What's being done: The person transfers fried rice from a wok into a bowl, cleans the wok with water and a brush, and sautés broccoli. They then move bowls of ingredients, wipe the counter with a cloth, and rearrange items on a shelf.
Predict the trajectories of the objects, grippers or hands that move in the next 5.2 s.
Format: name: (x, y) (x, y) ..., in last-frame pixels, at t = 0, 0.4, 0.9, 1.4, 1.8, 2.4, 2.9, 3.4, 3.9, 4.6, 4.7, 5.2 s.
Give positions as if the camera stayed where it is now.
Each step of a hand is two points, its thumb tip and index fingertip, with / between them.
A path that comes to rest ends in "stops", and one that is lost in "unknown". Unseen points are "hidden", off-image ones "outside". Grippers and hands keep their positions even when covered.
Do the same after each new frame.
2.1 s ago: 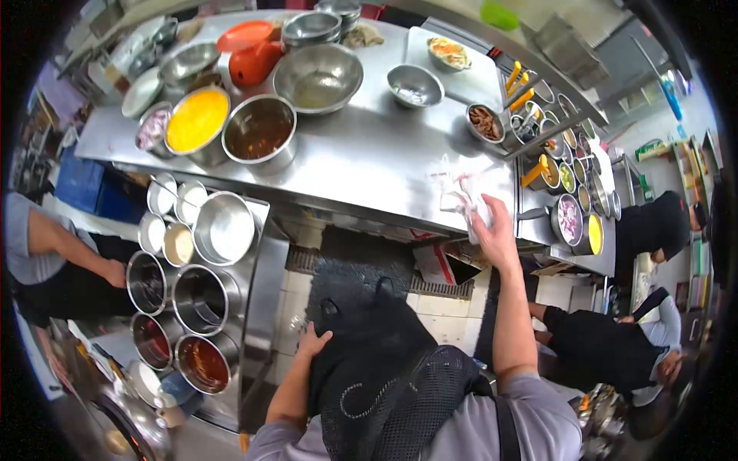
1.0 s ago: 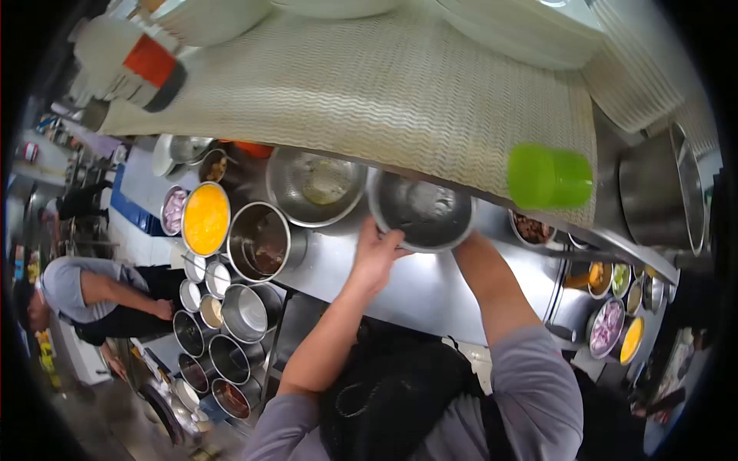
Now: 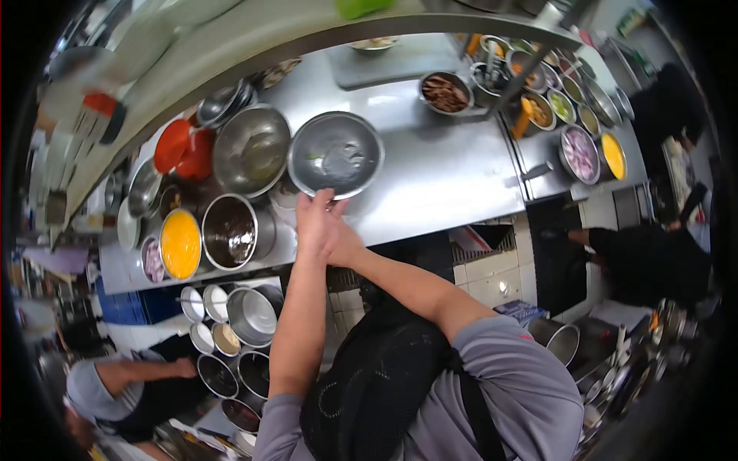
white cleaning cloth: (288, 205) (495, 180) (409, 147) (318, 224) (504, 191) (298, 197) (288, 236) (303, 247) (501, 193) (378, 209) (398, 201) (362, 161)
small empty steel bowl: (336, 156) (338, 133) (325, 116) stops
left hand: (329, 187)/(326, 181) (338, 151)/(342, 150) (343, 216)/(344, 216) (331, 280)/(332, 278) (342, 291)/(341, 289) (324, 314)/(323, 310) (325, 322)/(323, 316) (336, 325)/(333, 320) (350, 305)/(347, 300) (347, 313)/(344, 307) (343, 308)/(341, 303) (416, 118)/(410, 119)
right hand: (316, 239)/(311, 212) (486, 187)/(499, 168) (392, 151)/(411, 133) (327, 243)/(325, 218) (487, 192)/(506, 183) (291, 222)/(289, 198) (292, 257)/(280, 244) (314, 269)/(303, 255) (500, 195)/(524, 199) (400, 191)/(399, 188) (435, 186)/(453, 168) (373, 179)/(373, 158)

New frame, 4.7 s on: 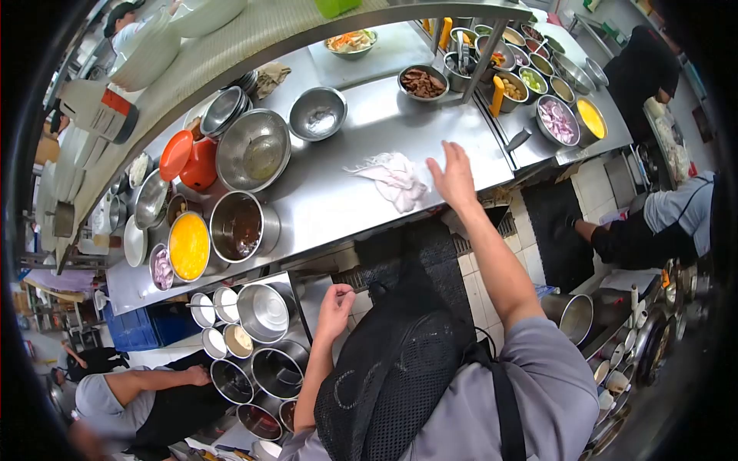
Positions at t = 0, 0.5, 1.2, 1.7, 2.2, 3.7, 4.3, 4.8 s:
white cleaning cloth: (392, 179) (355, 151) (448, 100) (501, 161) (432, 213) (406, 85) (293, 205) (472, 173)
steel bowl of sliced brown meat: (423, 83) (423, 83) (403, 85) (453, 109) stops
left hand: (352, 290)/(349, 286) (398, 104)/(394, 107) (392, 98)/(386, 95) (441, 120)/(437, 122) (343, 216)/(344, 218) (354, 246)/(347, 244) (347, 293)/(338, 289) (357, 335)/(350, 327)
right hand: (423, 159)/(438, 142) (367, 166)/(365, 147) (439, 113)/(449, 97) (488, 162)/(507, 155) (433, 192)/(443, 209) (395, 93)/(403, 80) (299, 225)/(293, 209) (462, 174)/(474, 162)

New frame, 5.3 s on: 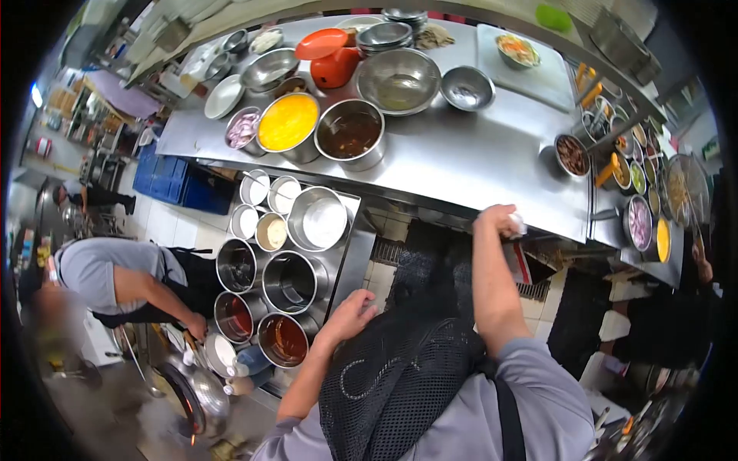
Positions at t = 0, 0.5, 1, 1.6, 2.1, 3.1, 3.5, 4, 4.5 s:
white cleaning cloth: (514, 224) (386, 250) (437, 249) (465, 251) (464, 240) (441, 180) (433, 178) (424, 174) (419, 175)
left hand: (375, 306)/(371, 295) (388, 285)/(382, 269) (443, 242)/(433, 228) (445, 175)/(441, 160) (446, 173)/(440, 161) (423, 197)/(417, 193) (405, 177)/(378, 175) (403, 172)/(368, 172) (400, 178)/(368, 174)
right hand: (513, 202)/(516, 228) (387, 255)/(388, 245) (453, 245)/(447, 227) (471, 245)/(465, 239) (469, 236)/(467, 229) (431, 183)/(438, 173) (429, 183)/(431, 173) (422, 181)/(422, 171) (416, 182)/(417, 172)

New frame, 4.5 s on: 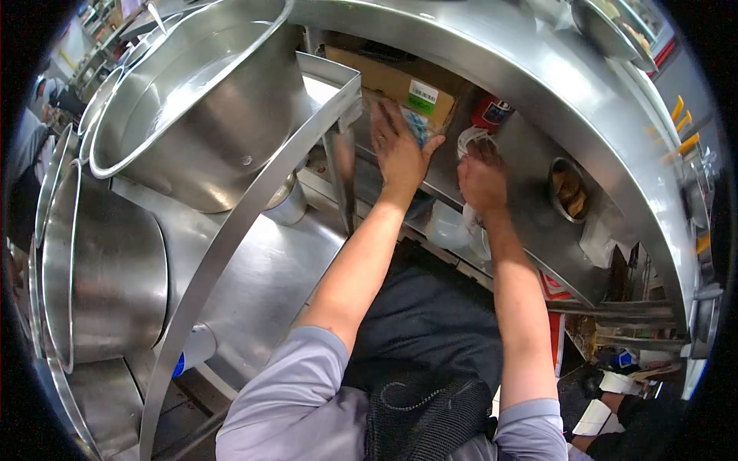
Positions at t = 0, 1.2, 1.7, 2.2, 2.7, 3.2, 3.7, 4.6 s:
white cleaning cloth: (474, 148) (450, 195) (501, 189) (449, 152) (489, 187) (507, 179) (488, 156) (459, 146)
right hand: (465, 159)/(471, 142) (460, 208)/(457, 190) (495, 177)/(501, 165) (436, 161)/(444, 144) (482, 195)/(490, 178) (507, 154)/(512, 148) (471, 146)/(486, 140) (443, 152)/(452, 136)

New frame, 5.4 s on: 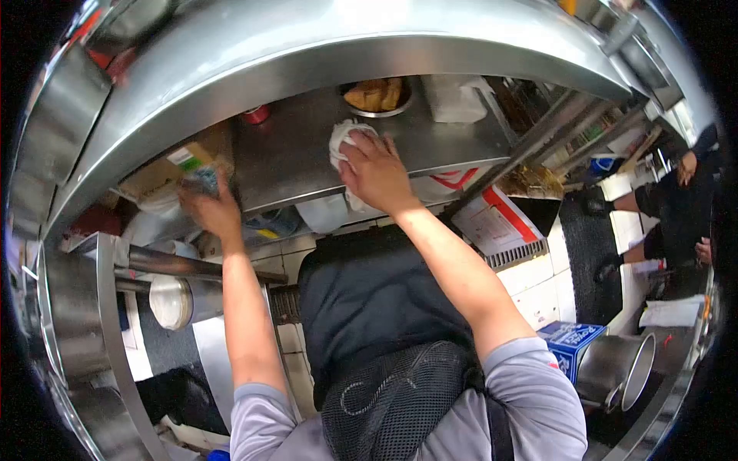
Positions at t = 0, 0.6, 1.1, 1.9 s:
white cleaning cloth: (351, 148) (467, 150) (401, 119) (353, 120)
steel bowl of golden fried pieces: (376, 96) (376, 96) (292, 128) (287, 128)
left hand: (223, 168)/(180, 178) (347, 105)/(337, 104) (268, 142)/(270, 152) (366, 137)/(356, 136)
right hand: (344, 164)/(344, 143) (462, 155)/(466, 140) (389, 126)/(396, 108) (351, 125)/(348, 113)

